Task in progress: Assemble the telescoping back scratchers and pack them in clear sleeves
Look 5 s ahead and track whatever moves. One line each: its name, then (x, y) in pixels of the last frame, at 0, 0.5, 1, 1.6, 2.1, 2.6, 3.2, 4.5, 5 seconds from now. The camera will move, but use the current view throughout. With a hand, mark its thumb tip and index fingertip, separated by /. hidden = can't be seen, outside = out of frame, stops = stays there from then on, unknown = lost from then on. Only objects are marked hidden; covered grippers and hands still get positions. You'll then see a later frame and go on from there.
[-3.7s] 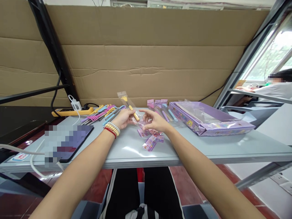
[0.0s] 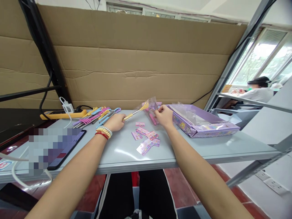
pink and purple label card: (157, 108) (158, 107) (163, 105) (164, 107) (162, 108) (159, 111) (159, 110) (155, 112) (155, 111)
left hand: (122, 121)/(126, 120) (123, 123)/(128, 122) (124, 124)/(127, 119) (123, 114)/(119, 108) (120, 108)/(116, 106) stops
right hand: (156, 111)/(159, 112) (156, 112)/(159, 114) (161, 108)/(167, 106) (160, 111)/(162, 107) (159, 109)/(161, 106) (158, 112)/(160, 109) (159, 111)/(160, 107) (154, 114)/(160, 112) (155, 114)/(156, 113)

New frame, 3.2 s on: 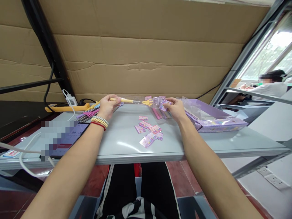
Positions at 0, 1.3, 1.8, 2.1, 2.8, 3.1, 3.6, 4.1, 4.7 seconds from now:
yellow back scratcher in clear sleeve: (137, 102) (138, 103) (138, 103) (139, 103) (145, 108) (149, 110) (150, 113) (147, 105) (142, 103)
pink and purple label card: (163, 104) (159, 106) (159, 105) (159, 104) (166, 101) (168, 99) (167, 97) (155, 85) (143, 85)
left hand: (123, 100)/(117, 98) (124, 100)/(118, 99) (124, 100)/(118, 99) (125, 101)/(119, 99) (132, 111)/(125, 109) (137, 123)/(134, 123) (138, 127)/(137, 128) (144, 122)/(139, 123) (147, 118)/(141, 119)
right hand: (163, 105)/(164, 101) (158, 108)/(164, 106) (158, 108)/(160, 107) (158, 106)/(161, 107) (163, 101)/(166, 102) (167, 96)/(169, 98) (163, 98)/(165, 103) (146, 112)/(148, 111) (140, 121)/(140, 117)

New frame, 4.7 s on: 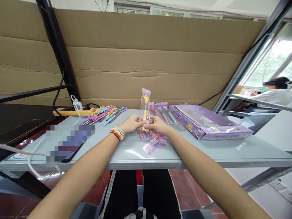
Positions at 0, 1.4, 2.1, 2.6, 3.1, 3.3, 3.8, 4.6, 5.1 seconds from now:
yellow back scratcher in clear sleeve: (145, 109) (155, 107) (149, 112) (152, 106) (151, 108) (151, 110) (147, 109) (141, 111) (162, 107)
pink and purple label card: (146, 92) (160, 90) (149, 94) (157, 86) (156, 92) (156, 94) (149, 93) (133, 100) (156, 98)
left hand: (150, 123)/(144, 125) (120, 117)/(121, 115) (119, 117)/(119, 116) (150, 129)/(147, 123) (149, 132)/(148, 121) (148, 131)/(148, 119) (149, 128)/(146, 118) (147, 126)/(148, 126) (138, 120)/(142, 117)
right hand: (143, 127)/(144, 122) (146, 126)/(149, 123) (147, 131)/(149, 130) (145, 129)/(146, 125) (144, 128)/(145, 126) (144, 127)/(145, 126) (144, 124)/(147, 116) (144, 128)/(154, 125) (166, 118)/(170, 119)

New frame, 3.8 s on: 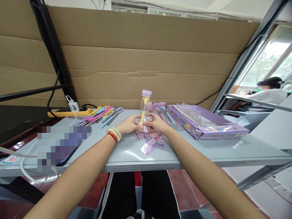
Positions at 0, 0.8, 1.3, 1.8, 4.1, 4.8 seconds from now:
yellow back scratcher in clear sleeve: (144, 109) (138, 111) (160, 107) (159, 113) stops
pink and purple label card: (146, 93) (131, 100) (154, 98) (155, 104) stops
left hand: (146, 128)/(144, 119) (145, 127)/(145, 126) (136, 120)/(140, 117) (135, 123)/(139, 123) (133, 127)/(133, 126) (133, 128)/(133, 125)
right hand: (142, 124)/(144, 116) (142, 128)/(152, 125) (164, 118)/(168, 119) (161, 119)/(164, 120) (199, 119)/(199, 120) (200, 110)/(200, 114)

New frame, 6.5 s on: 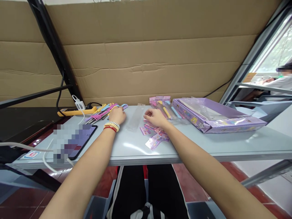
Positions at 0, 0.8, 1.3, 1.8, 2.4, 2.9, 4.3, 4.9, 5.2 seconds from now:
blue claw with telescoping metal rod: (121, 107) (124, 101) (156, 107) (156, 107) (155, 108) (157, 110) (147, 114) (145, 116) (145, 117)
blue handle grip: hidden hidden hidden (119, 112) (129, 112) (137, 113) (127, 113) (131, 115) (132, 116)
left hand: (124, 113)/(123, 111) (121, 107)/(119, 108) (128, 108)/(126, 107) (119, 113)/(117, 112) (131, 112)/(132, 111) (138, 113)/(138, 116) (126, 108)/(123, 116) (127, 110)/(123, 114) (128, 112)/(124, 116)
right hand: (144, 116)/(145, 117) (144, 116)/(145, 117) (153, 105)/(149, 106) (154, 104)/(150, 106) (155, 106)/(152, 105) (151, 109)/(147, 109) (146, 114)/(147, 119) (142, 116)/(144, 120) (141, 117)/(143, 120)

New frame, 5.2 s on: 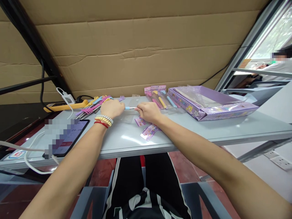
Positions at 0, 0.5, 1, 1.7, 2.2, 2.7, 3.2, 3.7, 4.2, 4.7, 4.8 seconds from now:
blue claw with telescoping metal rod: (139, 108) (138, 107) (143, 98) (154, 87) (158, 87) (148, 94) (152, 88) (152, 91) (151, 94) (148, 92) (149, 89)
blue handle grip: (125, 108) (126, 107) (129, 107) (99, 96) (98, 97) (136, 102) (82, 94) (85, 95) (124, 100) (120, 97) (106, 96)
left hand: (121, 104)/(118, 108) (134, 104)/(130, 111) (138, 104)/(139, 103) (110, 95)/(113, 96) (111, 95)/(113, 96) (142, 100)/(141, 101) (99, 93)/(103, 92) (101, 95)/(102, 95) (130, 100)/(131, 101) (129, 98)/(130, 98) (117, 95)/(119, 96)
right hand: (135, 108)/(137, 112) (136, 107)/(139, 110) (142, 97)/(142, 96) (195, 78)/(196, 81) (210, 74)/(206, 77) (148, 92)/(147, 96) (219, 77)/(213, 82) (226, 81)/(218, 85) (178, 78)/(174, 87) (172, 78)/(171, 87) (192, 73)/(188, 82)

